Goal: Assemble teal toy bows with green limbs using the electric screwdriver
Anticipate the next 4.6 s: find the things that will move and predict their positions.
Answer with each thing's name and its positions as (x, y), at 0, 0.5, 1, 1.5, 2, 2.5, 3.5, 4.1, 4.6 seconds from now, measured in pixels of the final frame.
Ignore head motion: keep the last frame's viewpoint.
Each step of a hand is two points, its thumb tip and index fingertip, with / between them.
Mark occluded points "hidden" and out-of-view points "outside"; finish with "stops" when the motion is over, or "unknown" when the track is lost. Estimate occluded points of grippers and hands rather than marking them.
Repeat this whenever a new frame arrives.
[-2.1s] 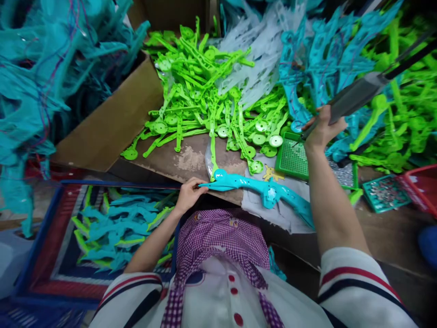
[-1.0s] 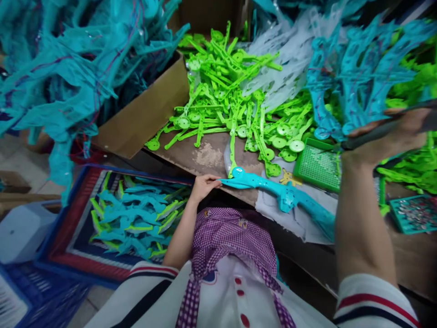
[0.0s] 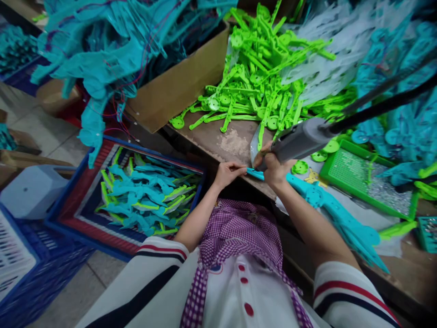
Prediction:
grey electric screwdriver: (295, 144) (358, 145) outside outside outside outside (385, 147) outside outside
right hand: (266, 154)/(261, 152) (319, 154)/(299, 143) (387, 125)/(382, 129) outside/(426, 130) outside/(416, 125) unknown

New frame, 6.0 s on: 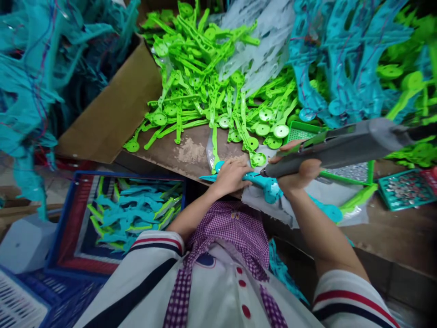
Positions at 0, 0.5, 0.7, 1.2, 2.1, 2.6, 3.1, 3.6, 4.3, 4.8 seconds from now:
grey electric screwdriver: (338, 149) (291, 151) (287, 155) (416, 127) (408, 101) (407, 104) outside outside (412, 178) (417, 195)
teal toy bow with green limbs: (272, 188) (272, 189) (271, 189) (258, 183) stops
left hand: (251, 183)/(254, 173) (252, 181)/(251, 175) (252, 181)/(250, 176) (241, 182)/(244, 169) (247, 182)/(251, 172) stops
right hand: (312, 163)/(283, 150) (265, 163)/(259, 158) (257, 165)/(258, 161) (348, 135)/(314, 124) (386, 101)/(360, 112) (387, 102)/(356, 113) outside/(398, 100) (431, 204)/(362, 179) (382, 182)/(346, 172) (380, 192)/(346, 183)

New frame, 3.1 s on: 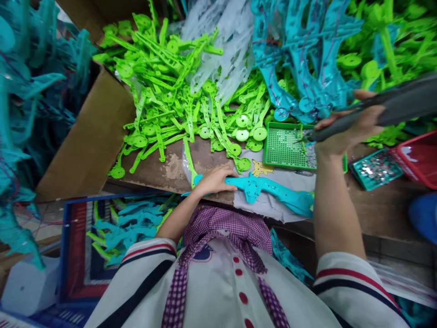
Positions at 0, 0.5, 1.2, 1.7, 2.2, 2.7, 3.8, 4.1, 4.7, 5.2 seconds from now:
grey electric screwdriver: (389, 108) (386, 192) (364, 182) (370, 195) (403, 145) (372, 139) outside (424, 203) (412, 193) outside
left hand: (236, 189)/(239, 178) (236, 189)/(239, 178) (236, 187)/(238, 178) (236, 188)/(238, 177) (259, 193)/(261, 175) (274, 195)/(280, 186) (274, 195)/(279, 186) (273, 196)/(278, 186) (273, 195)/(279, 186) (274, 196)/(282, 185)
right hand: (394, 108)/(350, 104) (376, 208)/(328, 183) (340, 189)/(316, 176) (341, 197)/(317, 185) (374, 141)/(341, 136) (353, 140)/(330, 138) (435, 225)/(370, 193) (397, 210)/(351, 188) (378, 198)/(345, 185) (416, 158)/(371, 149)

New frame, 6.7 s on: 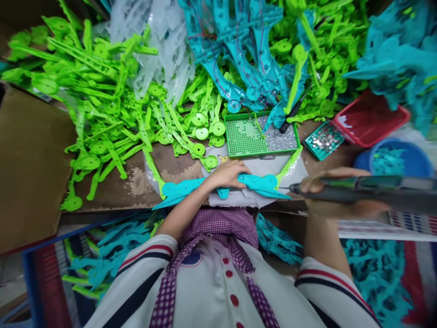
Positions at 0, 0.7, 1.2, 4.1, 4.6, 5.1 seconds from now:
grey electric screwdriver: hidden (359, 215) outside (244, 108) stops
teal toy bow with green limbs: (223, 188) (224, 186) (225, 186) (234, 206) (227, 210) (220, 215)
left hand: (246, 185)/(251, 174) (245, 185)/(250, 174) (250, 188)/(257, 172) (294, 257)/(290, 262) unknown

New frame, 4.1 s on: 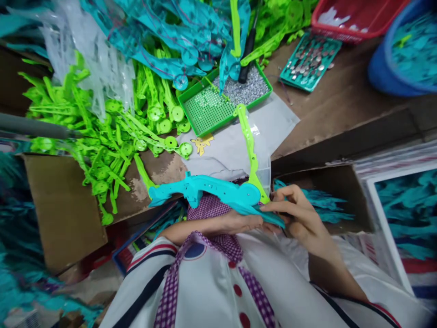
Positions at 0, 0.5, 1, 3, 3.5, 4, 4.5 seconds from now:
teal toy bow with green limbs: (194, 187) (189, 193) (184, 199) hidden (185, 200) (190, 194) (192, 178)
thin metal pick tool: hidden hidden hidden (250, 238) (255, 234) (286, 205) (258, 135)
right hand: (296, 231)/(263, 211) (279, 214)/(265, 215) (264, 190)/(256, 146) (280, 234)/(272, 249) (292, 241)/(263, 238) (296, 205)/(282, 202) (261, 112)/(256, 110)

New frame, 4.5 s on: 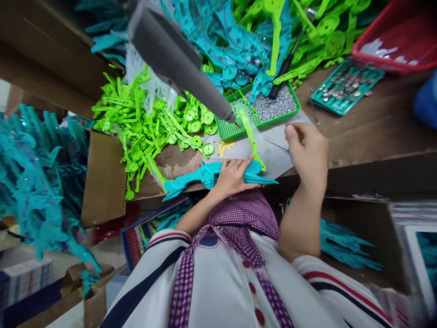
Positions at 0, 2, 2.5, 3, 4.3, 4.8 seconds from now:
grey electric screwdriver: (178, 62) (175, 49) (207, 36) hidden (283, 172) (217, 143)
teal toy bow with green limbs: (208, 174) (210, 164) (208, 162) (208, 166) (209, 165) (207, 170)
left hand: (261, 187)/(254, 154) (274, 177)/(276, 181) (272, 165)/(275, 175) (274, 174)/(279, 182) (278, 176)/(279, 183) (238, 197)/(242, 193)
right hand: (285, 125)/(280, 123) (177, 97)/(187, 82) (190, 109)/(204, 61) unknown

